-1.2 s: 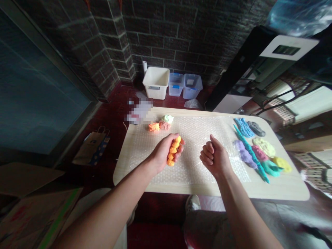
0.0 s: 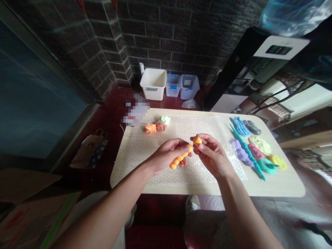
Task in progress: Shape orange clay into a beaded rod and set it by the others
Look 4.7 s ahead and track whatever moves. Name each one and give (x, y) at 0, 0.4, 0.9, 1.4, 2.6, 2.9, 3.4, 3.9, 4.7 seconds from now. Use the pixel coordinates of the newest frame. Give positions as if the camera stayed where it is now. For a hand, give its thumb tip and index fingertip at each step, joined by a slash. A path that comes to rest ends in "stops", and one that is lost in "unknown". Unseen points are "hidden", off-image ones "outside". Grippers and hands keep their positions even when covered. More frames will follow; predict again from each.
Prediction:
orange beaded clay rod: (181, 158) (180, 156) (179, 156) (179, 157) (180, 155) (181, 156) (180, 157) (180, 157) (157, 136)
orange clay ball: (197, 141) (196, 141) (196, 141) (194, 143) (193, 145) (193, 147) (192, 148) (191, 149) hidden
left hand: (192, 147)/(192, 150) (191, 145)/(192, 147) (191, 146)/(192, 147) (192, 147)/(193, 149) (191, 147)/(192, 150) (191, 149)/(191, 152) (191, 150)/(191, 154) (190, 150)/(191, 154) (157, 124)/(164, 125)
right hand: (199, 146)/(198, 137) (198, 147)/(198, 137) (197, 146)/(197, 138) (195, 148)/(195, 141) (194, 150)/(193, 141) (195, 152)/(193, 145) (193, 153)/(191, 147) (193, 153)/(191, 148) (176, 150)/(175, 142)

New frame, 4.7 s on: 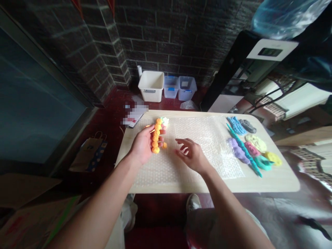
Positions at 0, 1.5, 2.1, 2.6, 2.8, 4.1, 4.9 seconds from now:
orange beaded clay rod: (157, 136) (161, 139) (160, 139) (161, 139) (161, 139) (163, 141) (163, 141)
small orange clay piece: (165, 145) hidden hidden hidden hidden (183, 147) (184, 145)
left hand: (156, 125)/(163, 126) (160, 128)/(167, 129) (159, 127)/(166, 129) (160, 128)/(167, 129) (161, 128)/(167, 129) stops
right hand: (175, 150)/(174, 142) (187, 135)/(187, 136) (187, 136)/(192, 146) (186, 134)/(191, 149) (189, 135)/(197, 151) (181, 137)/(184, 149) (185, 137)/(184, 143)

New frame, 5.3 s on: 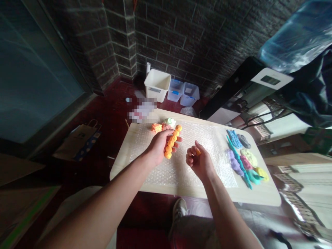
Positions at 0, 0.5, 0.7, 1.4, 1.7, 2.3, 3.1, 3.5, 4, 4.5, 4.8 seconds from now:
orange beaded clay rod: (172, 141) (172, 141) (172, 143) (170, 152) (173, 153) (173, 148) (160, 158) (174, 159) (170, 146) stops
left hand: (174, 130)/(178, 132) (174, 131)/(179, 133) (174, 131)/(179, 133) (172, 141)/(176, 143) (175, 142)/(180, 143) (174, 136)/(179, 138) (164, 146)/(168, 149) (176, 147)/(181, 151) (173, 136)/(177, 140) stops
right hand: (194, 141)/(196, 153) (198, 137)/(198, 154) (198, 136)/(197, 150) (197, 146)/(199, 151) (200, 147)/(198, 153) (200, 158)/(197, 170) (206, 155)/(205, 168) (202, 143)/(207, 156) (203, 138)/(197, 155) (198, 133)/(196, 148) (198, 133)/(197, 145)

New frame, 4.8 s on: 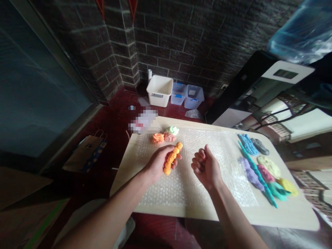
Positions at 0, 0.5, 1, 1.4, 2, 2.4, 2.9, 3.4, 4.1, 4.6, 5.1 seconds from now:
orange beaded clay rod: (172, 158) (173, 158) (174, 159) (175, 161) (175, 160) (174, 160) (175, 165) (178, 169) stops
small orange clay piece: hidden (200, 153) (198, 152) (194, 152) (195, 156) (196, 158) (197, 152) (191, 157) stops
left hand: (174, 146)/(180, 150) (176, 147)/(181, 150) (178, 149)/(181, 151) (180, 149)/(183, 149) (179, 149)/(183, 152) (180, 148)/(182, 152) (185, 153)/(184, 157) (189, 160)/(187, 165) stops
right hand: (204, 143)/(203, 158) (203, 149)/(199, 148) (201, 149)/(196, 147) (196, 151)/(197, 148) (198, 153)/(191, 150) (199, 157)/(195, 155) (201, 150)/(196, 150) (195, 158)/(193, 152) (193, 160)/(191, 155) (192, 162)/(191, 154) (191, 163)/(190, 155)

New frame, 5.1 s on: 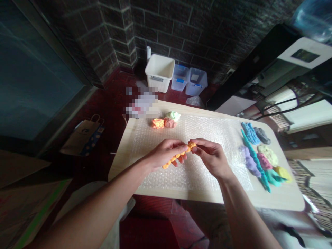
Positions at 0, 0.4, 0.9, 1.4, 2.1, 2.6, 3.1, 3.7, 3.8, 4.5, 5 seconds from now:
orange beaded clay rod: (178, 156) (178, 156) (178, 156) (180, 155) (176, 138) (177, 135) (178, 134) (178, 135) (179, 135) (184, 136) (183, 134)
left hand: (190, 147)/(188, 152) (190, 147)/(188, 152) (190, 147)/(189, 153) (191, 146)/(189, 152) (178, 130)/(176, 130) (178, 130)/(175, 132) (175, 128)/(177, 128) (178, 129)/(178, 128) (179, 129)/(179, 129) (183, 134)/(183, 132) (185, 137)/(185, 137)
right hand: (193, 150)/(192, 142) (193, 150)/(192, 142) (193, 150)/(192, 142) (194, 149)/(193, 139) (179, 149)/(177, 142) (177, 152)/(180, 144) (178, 151)/(179, 145) (179, 150)/(180, 141) (181, 148)/(180, 141) (186, 142)/(182, 141) (185, 144)/(183, 142)

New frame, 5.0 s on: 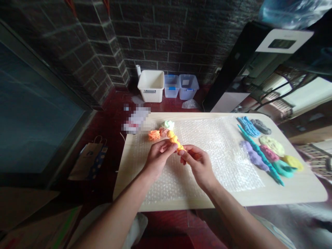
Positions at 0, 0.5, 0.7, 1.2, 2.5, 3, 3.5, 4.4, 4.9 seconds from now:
orange beaded clay rod: (176, 142) (177, 142) (177, 142) (175, 143) (173, 141) (169, 139) (170, 140) (177, 145) (182, 147)
left hand: (178, 144)/(179, 144) (179, 144)/(181, 145) (179, 145)/(179, 144) (179, 147)/(177, 142) (179, 147)/(172, 133) (175, 143)/(168, 131) (176, 145)/(169, 133) (179, 145)/(175, 141) (181, 146)/(181, 146)

